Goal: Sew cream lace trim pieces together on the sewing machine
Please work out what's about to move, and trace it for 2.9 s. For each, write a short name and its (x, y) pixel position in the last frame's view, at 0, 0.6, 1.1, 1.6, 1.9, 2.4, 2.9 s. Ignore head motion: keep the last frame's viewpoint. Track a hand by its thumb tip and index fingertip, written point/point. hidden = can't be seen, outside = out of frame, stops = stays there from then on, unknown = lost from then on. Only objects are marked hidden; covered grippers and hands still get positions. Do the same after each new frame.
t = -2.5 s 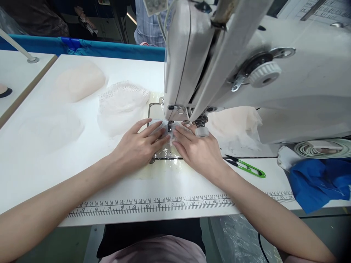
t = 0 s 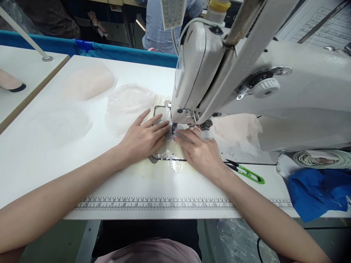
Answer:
sheer cream mesh fabric piece: (171, 137) (172, 134) (163, 162) (150, 180) (115, 240) (26, 200) (62, 124)
left hand: (164, 136)/(171, 128) (166, 139)/(171, 129) (163, 145)/(158, 147) (147, 179)/(155, 172) outside/(106, 229) (2, 161)/(34, 170) (56, 101)/(59, 106)
right hand: (186, 141)/(175, 138) (186, 143)/(176, 137) (177, 166)/(170, 145) (166, 176)/(164, 172) (145, 210)/(124, 224) (47, 200)/(14, 204) (70, 127)/(75, 107)

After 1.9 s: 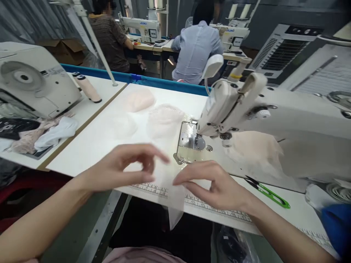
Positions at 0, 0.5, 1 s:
sheer cream mesh fabric piece: (170, 190) (120, 160) (121, 125)
left hand: (157, 198)/(170, 178) (110, 138)/(116, 148) (121, 111)/(120, 114)
right hand: (185, 182)/(173, 186) (137, 159)/(126, 156) (129, 127)/(132, 115)

